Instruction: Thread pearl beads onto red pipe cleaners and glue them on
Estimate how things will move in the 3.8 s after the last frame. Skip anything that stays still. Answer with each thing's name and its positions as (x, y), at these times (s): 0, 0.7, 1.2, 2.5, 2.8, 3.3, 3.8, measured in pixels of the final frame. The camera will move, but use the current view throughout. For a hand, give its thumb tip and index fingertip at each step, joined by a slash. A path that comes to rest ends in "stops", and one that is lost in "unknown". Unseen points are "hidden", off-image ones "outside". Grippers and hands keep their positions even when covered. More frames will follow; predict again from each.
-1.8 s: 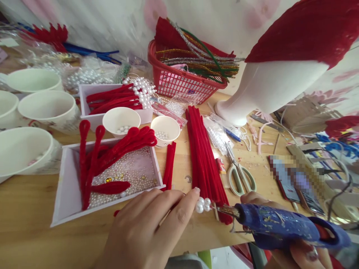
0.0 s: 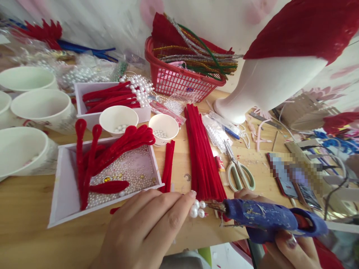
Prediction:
pair of red pipe cleaners with pearl tips: (194, 208) (196, 210) (191, 206) (194, 207) (193, 208) (186, 203) (186, 206)
left hand: (175, 211)/(193, 194) (175, 212)/(198, 197) (160, 210)/(185, 196) (163, 209)/(192, 200) (165, 209)/(190, 198) (170, 206)/(187, 202) (169, 210)/(189, 203)
right hand: (281, 229)/(259, 211) (288, 229)/(264, 213) (266, 210)/(246, 189) (280, 225)/(265, 214) (280, 226)/(266, 218) (269, 228)/(257, 220) (277, 232)/(251, 228)

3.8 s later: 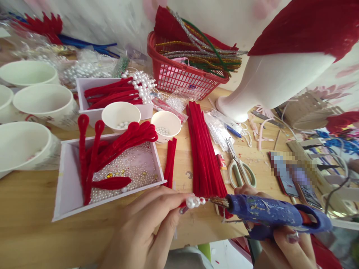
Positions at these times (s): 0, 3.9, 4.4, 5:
blue hot glue gun: (270, 213) (274, 217) (312, 180) (329, 192)
pair of red pipe cleaners with pearl tips: (189, 203) (198, 208) (204, 199) (210, 189)
right hand: (280, 229)/(253, 225) (282, 231)/(259, 213) (288, 176)/(283, 179) (227, 226)/(232, 201)

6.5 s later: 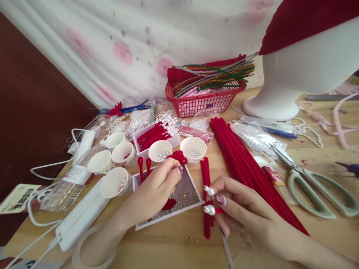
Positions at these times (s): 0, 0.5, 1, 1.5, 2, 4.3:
pair of red pipe cleaners with pearl tips: (212, 203) (216, 203) (207, 201) (198, 201) (197, 203) hidden
left hand: (180, 168)/(178, 178) (199, 166)/(186, 178) (181, 166)/(178, 167) (181, 170)/(176, 175) (185, 178)/(176, 180) (193, 199)/(193, 191)
right hand: (214, 194)/(211, 205) (215, 193)/(212, 209) (213, 189)/(203, 203) (201, 190)/(197, 209) (205, 201)/(200, 214) unknown

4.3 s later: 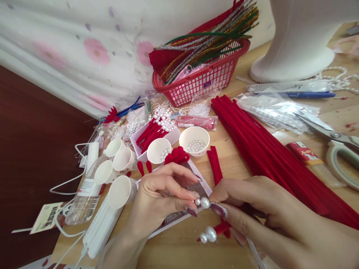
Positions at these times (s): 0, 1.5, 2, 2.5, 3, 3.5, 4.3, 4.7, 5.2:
pair of red pipe cleaners with pearl tips: hidden (236, 195) (246, 211) (238, 215) (222, 231) (227, 236) (220, 184) (214, 190) (214, 188)
left hand: (198, 206)/(195, 199) (151, 201)/(155, 208) (103, 191)/(96, 200) (123, 157)/(130, 154) (196, 203)/(207, 215) (186, 201)/(204, 206) (192, 181)/(196, 187) (187, 164)/(180, 188) (188, 171)/(192, 169)

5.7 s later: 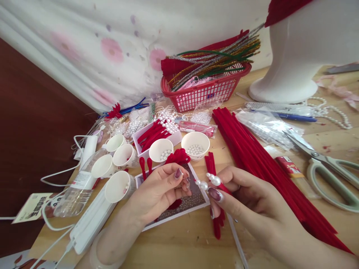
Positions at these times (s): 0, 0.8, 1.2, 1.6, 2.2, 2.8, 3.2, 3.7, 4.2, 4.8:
pair of red pipe cleaners with pearl tips: (215, 186) (221, 192) (224, 195) (221, 198) (221, 198) (219, 198) stops
left hand: (186, 172)/(185, 177) (191, 183)/(182, 177) (192, 186)/(183, 181) (194, 184)/(190, 184) (200, 192)/(195, 191) (196, 193)/(195, 190) (189, 191)/(194, 193) (191, 189)/(197, 195) (191, 189)/(201, 196) (193, 189)/(201, 196)
right hand: (210, 192)/(213, 200) (215, 194)/(217, 207) (218, 202)/(221, 217) (217, 202)/(220, 219) (214, 202)/(220, 217) (215, 202)/(218, 220) (214, 204)/(218, 224) stops

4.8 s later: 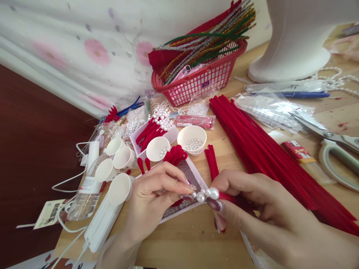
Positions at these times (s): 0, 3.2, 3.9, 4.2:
pair of red pipe cleaners with pearl tips: (213, 196) hidden hidden (244, 226)
left hand: (188, 188)/(195, 194) (195, 206)/(206, 202) (199, 203)/(210, 214) (201, 209)/(212, 220)

